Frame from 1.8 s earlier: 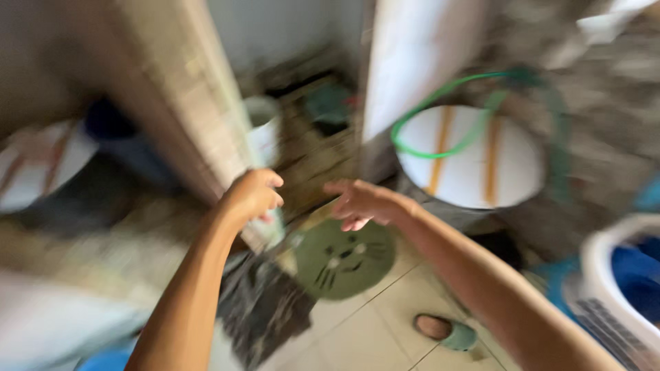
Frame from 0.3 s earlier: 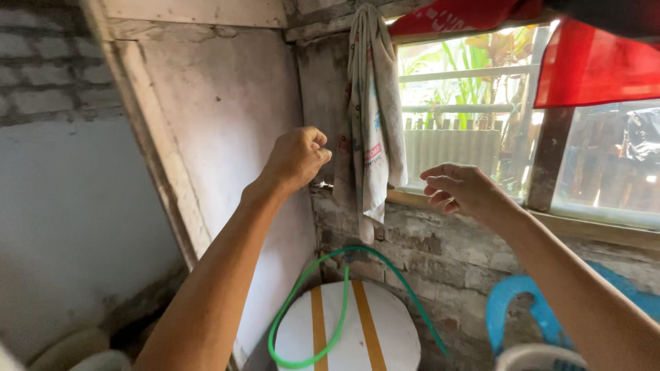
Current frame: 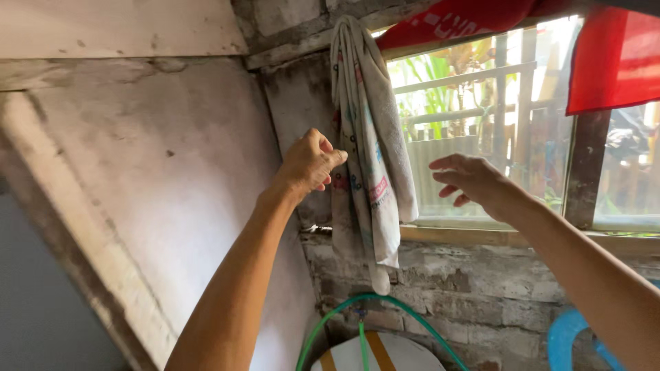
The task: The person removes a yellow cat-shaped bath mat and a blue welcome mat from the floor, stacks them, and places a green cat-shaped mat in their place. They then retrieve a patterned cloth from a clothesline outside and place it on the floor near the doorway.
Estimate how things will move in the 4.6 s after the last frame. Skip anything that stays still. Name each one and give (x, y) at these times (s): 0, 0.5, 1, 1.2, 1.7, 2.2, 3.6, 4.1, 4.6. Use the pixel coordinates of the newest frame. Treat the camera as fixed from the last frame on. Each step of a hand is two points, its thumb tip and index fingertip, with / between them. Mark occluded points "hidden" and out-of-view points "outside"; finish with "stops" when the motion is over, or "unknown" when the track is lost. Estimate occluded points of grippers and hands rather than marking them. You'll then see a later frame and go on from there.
beige car-patterned towel: (369, 160) (369, 160) (386, 130) (386, 106) (387, 138) (396, 137) (415, 114) stops
red cloth with black print: (598, 41) (598, 41) (598, 41) (598, 41) (598, 41) (598, 41) (506, 2) stops
left hand: (345, 153)/(330, 154) (343, 107)/(337, 109) (341, 77)/(338, 80) (337, 61)/(333, 65) (328, 70)/(328, 77) (326, 60)/(328, 64) (334, 46)/(339, 39) (342, 40)/(341, 37) (346, 35)/(345, 32)
right hand: (436, 175)/(431, 168) (368, 114)/(369, 103) (376, 78)/(383, 78) (379, 8)/outside (372, 63)/(371, 48) (388, 81)/(390, 72) (413, 64)/(413, 58) (414, 66)/(412, 63) (411, 69)/(409, 66)

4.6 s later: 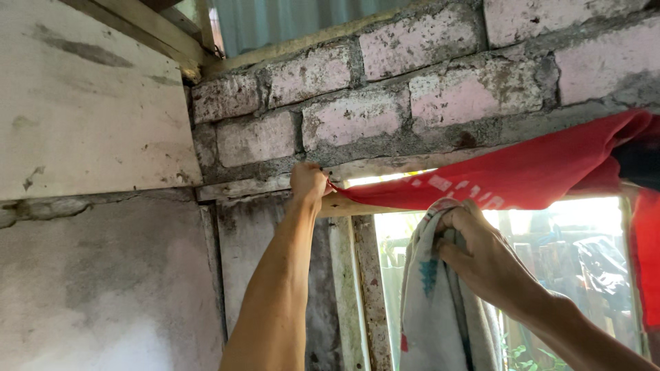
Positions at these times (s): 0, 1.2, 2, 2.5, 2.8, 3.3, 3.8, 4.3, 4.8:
beige car-patterned towel: (443, 314) (454, 331) outside hidden hidden hidden hidden hidden hidden
left hand: (326, 172)/(326, 168) (323, 191)/(318, 195) (485, 173)/(486, 182) unknown
right hand: (439, 248)/(435, 241) (441, 265)/(446, 252) outside unknown

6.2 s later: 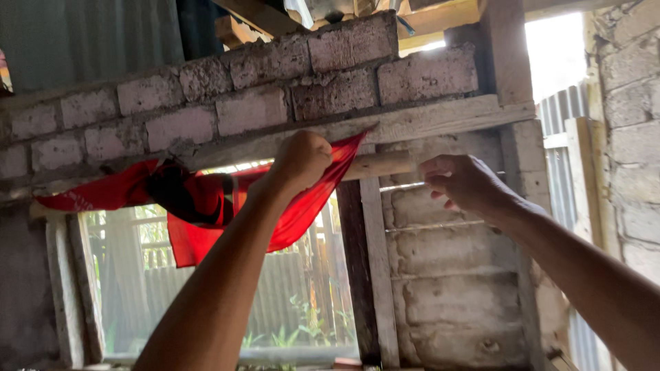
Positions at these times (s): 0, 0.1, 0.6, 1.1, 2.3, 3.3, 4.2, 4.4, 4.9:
red cloth with black print: (206, 206) (206, 206) (229, 194) (242, 193) (247, 192) (248, 191) (254, 191) (251, 193) (248, 196)
left hand: (325, 155)/(323, 162) (324, 152)/(317, 156) (333, 154)/(328, 149) (350, 155)/(343, 151) (348, 143)/(345, 144) (354, 146)/(348, 147) (360, 153)/(354, 160) (361, 153)/(354, 157) (358, 160)/(357, 164)
right hand: (428, 179)/(423, 169) (409, 167)/(406, 159) (379, 151)/(372, 123) (378, 148)/(368, 131) (382, 155)/(356, 145) (304, 242)/(291, 235) (378, 148)/(370, 140) (377, 150)/(368, 141) (372, 151)/(360, 142)

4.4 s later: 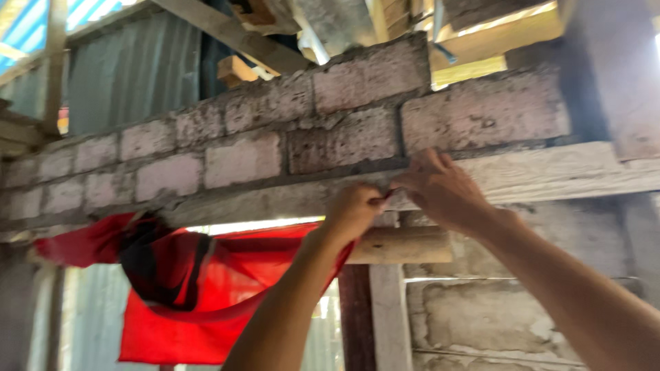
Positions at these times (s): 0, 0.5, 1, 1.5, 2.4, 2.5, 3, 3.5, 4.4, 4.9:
red cloth with black print: (196, 283) (192, 287) (204, 287) (204, 292) (201, 294) (200, 292) (201, 286) (198, 286) (205, 288) (179, 287)
left hand: (387, 202)/(378, 207) (383, 212)/(383, 216) (382, 210)/(378, 210) (379, 193)/(373, 190) (380, 189)/(375, 189) (379, 192)/(374, 193) (371, 202)/(376, 197) (366, 217)/(376, 214) (343, 204)/(369, 204) (335, 194)/(342, 193)
right hand: (409, 197)/(394, 184) (401, 200)/(382, 186) (402, 196)/(392, 185) (409, 184)/(406, 187) (422, 179)/(407, 185) (419, 179)/(407, 183) (421, 178)/(403, 179) (410, 209)/(387, 191) (326, 271)/(313, 229) (419, 226)/(410, 204)

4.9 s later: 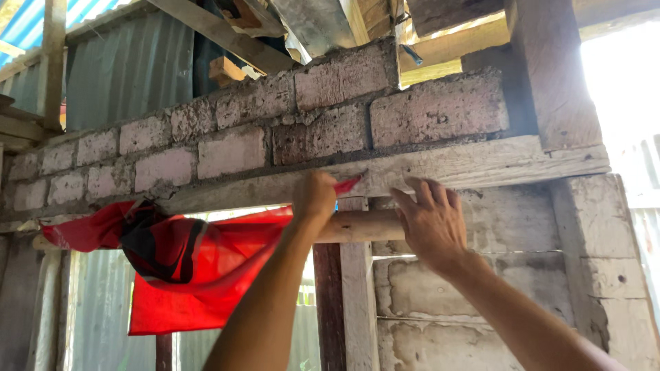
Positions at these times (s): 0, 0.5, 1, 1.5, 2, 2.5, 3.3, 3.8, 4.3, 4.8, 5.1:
red cloth with black print: (191, 263) (190, 271) (189, 264) (195, 267) (200, 256) (198, 248) (201, 252) (193, 258) (196, 254) (204, 253) (202, 250)
left hand: (330, 183)/(336, 182) (329, 180)/(336, 180) (333, 178)/(339, 179) (341, 166)/(348, 168) (340, 172)/(345, 172) (344, 181)/(350, 181) (342, 170)/(346, 170) (331, 170)/(336, 175) (336, 175)/(341, 176) (367, 196)/(361, 196) (361, 189)/(356, 191)
right hand: (400, 209)/(393, 189) (398, 208)/(378, 184) (403, 197)/(378, 172) (409, 195)/(380, 171) (409, 204)/(399, 178) (470, 189)/(463, 166) (421, 182)/(392, 167) (404, 183)/(379, 169) (407, 184)/(377, 168) (410, 181)/(383, 169) (403, 189)/(370, 171)

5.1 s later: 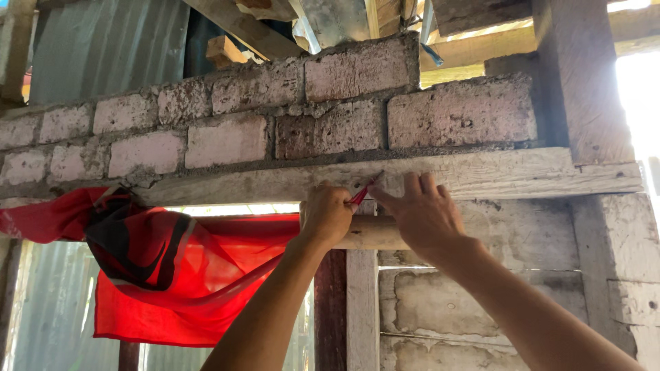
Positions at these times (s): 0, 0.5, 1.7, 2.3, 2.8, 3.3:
red cloth with black print: (175, 268) (182, 266) (162, 306) (312, 355) hidden hidden
left hand: (356, 202)/(350, 204) (354, 202)/(350, 204) (289, 244)/(282, 229) outside unknown
right hand: (402, 205)/(367, 183) (395, 215)/(367, 189) (320, 286)/(312, 258) outside unknown

